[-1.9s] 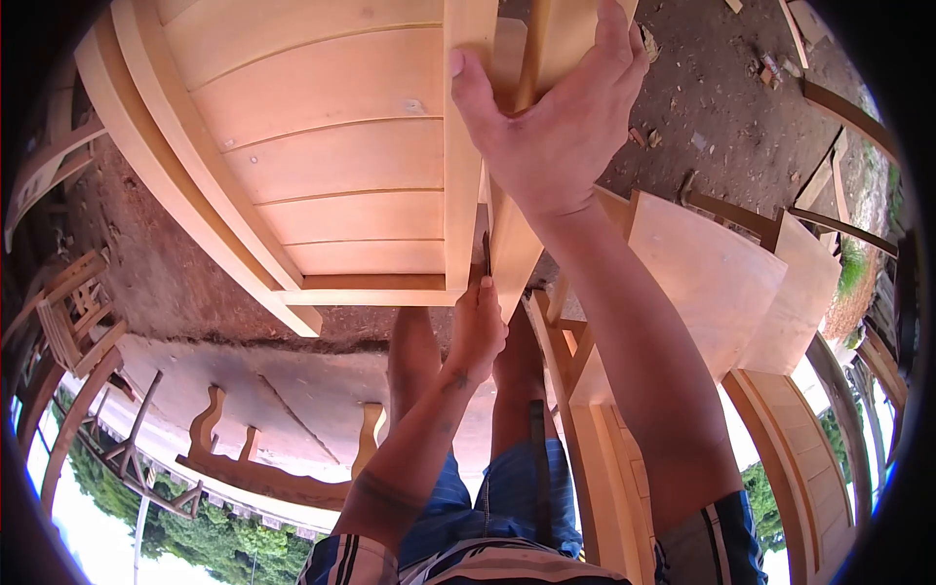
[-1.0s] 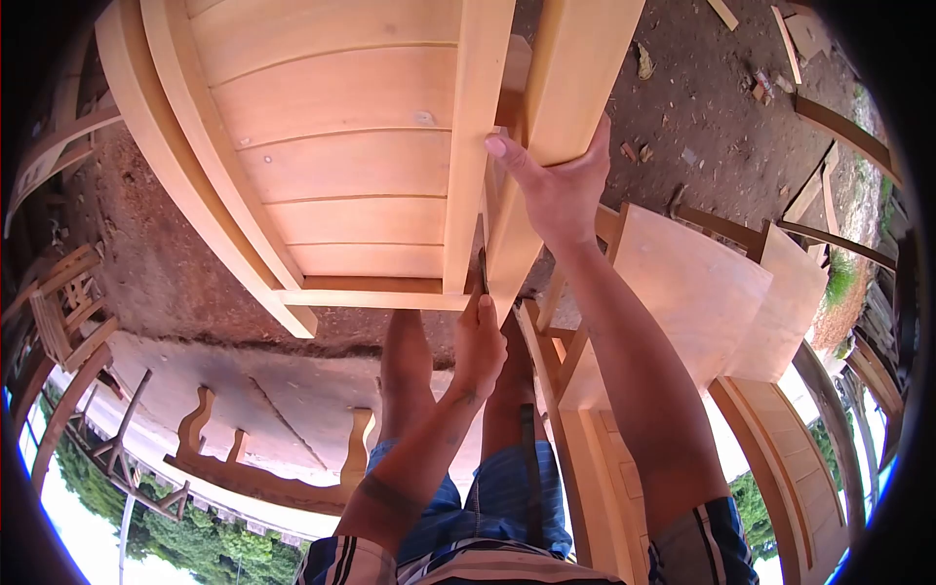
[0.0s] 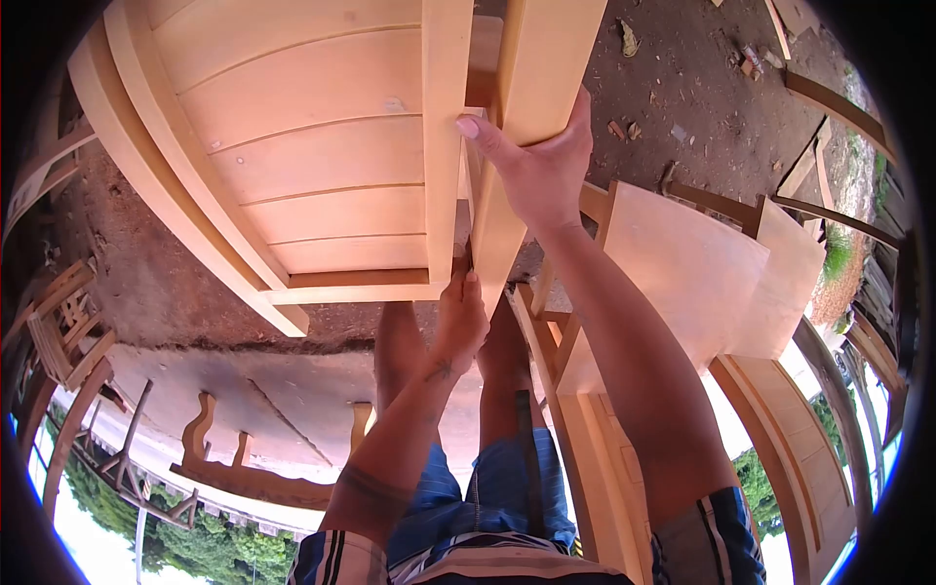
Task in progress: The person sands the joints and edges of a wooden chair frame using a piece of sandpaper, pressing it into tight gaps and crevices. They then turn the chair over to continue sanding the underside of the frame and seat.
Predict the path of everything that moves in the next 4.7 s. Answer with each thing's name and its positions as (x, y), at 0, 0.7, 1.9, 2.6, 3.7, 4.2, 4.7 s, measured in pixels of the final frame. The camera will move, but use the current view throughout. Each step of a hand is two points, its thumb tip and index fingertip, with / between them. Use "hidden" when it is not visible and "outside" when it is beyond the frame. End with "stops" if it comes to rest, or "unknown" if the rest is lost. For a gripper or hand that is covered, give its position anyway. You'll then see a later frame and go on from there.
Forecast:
dark gray folded sandpaper: (468, 259) (463, 269) (471, 264) (407, 340) (467, 260) (470, 264) (470, 257)
left hand: (472, 274)/(485, 285) (458, 282)/(473, 305) (462, 280)/(477, 304) (393, 350)/(414, 342) (466, 264)/(484, 287) (466, 273)/(481, 291) (477, 274)/(473, 272)
right hand: (460, 120)/(533, 85) (458, 118)/(530, 84) (465, 116)/(523, 78) (487, 333)/(471, 306) (483, 64)/(595, 0) (474, 49)/outside (478, 64)/outside

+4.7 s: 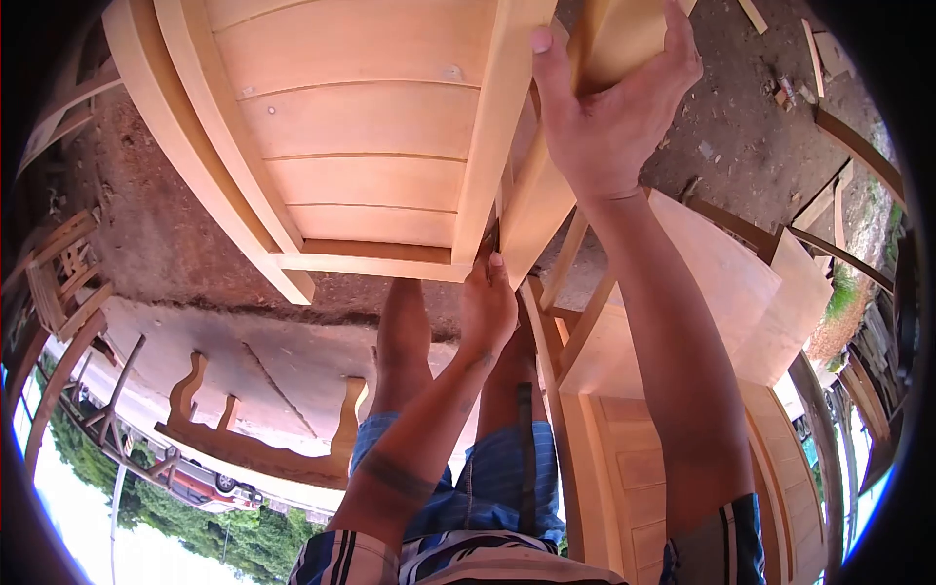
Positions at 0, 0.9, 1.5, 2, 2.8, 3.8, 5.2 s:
dark gray folded sandpaper: (494, 243) (493, 294) (508, 291) (510, 289) (513, 300) (499, 286) (494, 289)
left hand: (501, 261)/(495, 258) (496, 316)/(477, 287) (405, 365)/(402, 354) (435, 370)/(439, 366) (437, 366)/(443, 363) (439, 357)/(447, 354) (451, 346)/(455, 352)
right hand: (555, 47)/(671, 6) (505, 268)/(498, 252) (508, 267)/(498, 252) (504, 268)/(490, 254) (497, 270)/(485, 255) (497, 266)/(488, 248) (507, 268)/(505, 260)

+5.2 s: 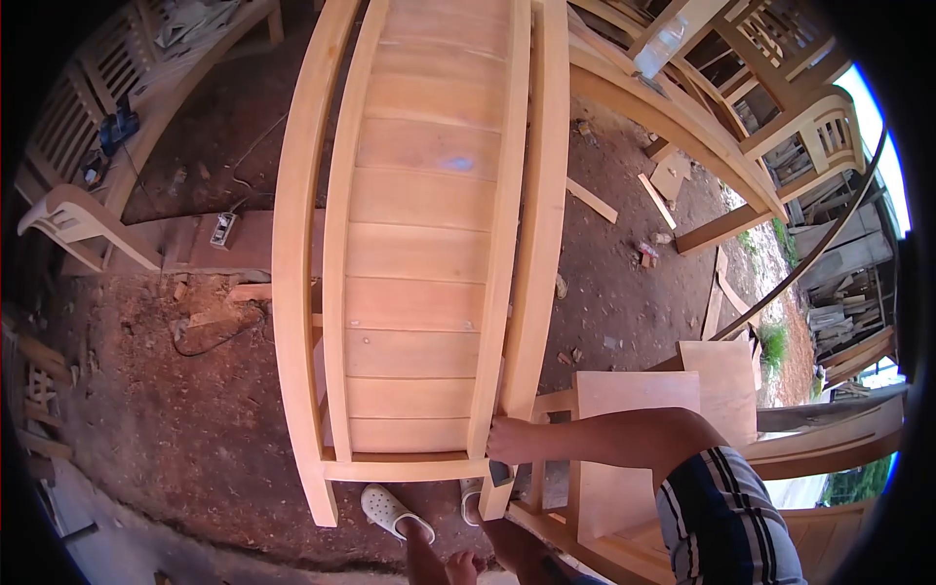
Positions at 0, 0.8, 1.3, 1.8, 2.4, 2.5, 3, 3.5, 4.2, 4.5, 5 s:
dark gray folded sandpaper: (500, 471) (502, 467) (507, 467) (519, 469) (515, 472) (517, 472) (511, 473) (502, 469) (509, 475) stops

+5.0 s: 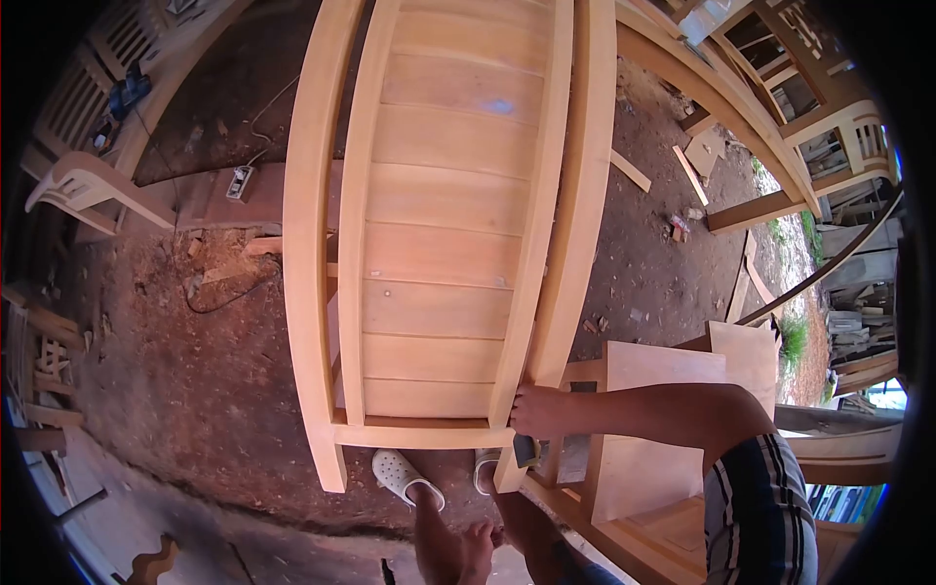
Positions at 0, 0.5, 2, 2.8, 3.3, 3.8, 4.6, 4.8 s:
dark gray folded sandpaper: (525, 449) (522, 445) (558, 480) (491, 516) (490, 514) (487, 517) (528, 427) (527, 412)
left hand: (487, 521)/(493, 524) (490, 521)/(496, 521) (497, 514)/(502, 511) (480, 514)/(481, 514) (479, 511)/(482, 514) (475, 513)/(479, 515) (542, 430)/(509, 416) (540, 421)/(509, 409)
right hand: (523, 421)/(526, 417) (526, 423)/(529, 420) (560, 480)/(554, 477) (538, 451)/(526, 434) (545, 488)/(530, 469) (546, 497)/(518, 483) (544, 218)/(574, 186) (543, 220)/(568, 189)

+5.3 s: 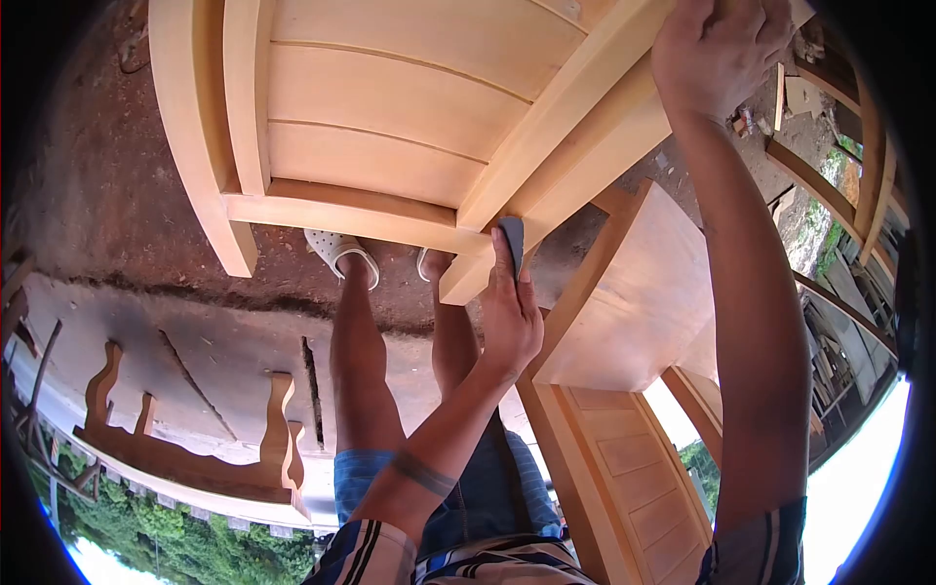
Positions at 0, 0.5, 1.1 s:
dark gray folded sandpaper: (513, 246) (529, 290) (496, 338)
left hand: (522, 261)/(490, 220) (532, 307)/(502, 265) (505, 343)/(479, 311)

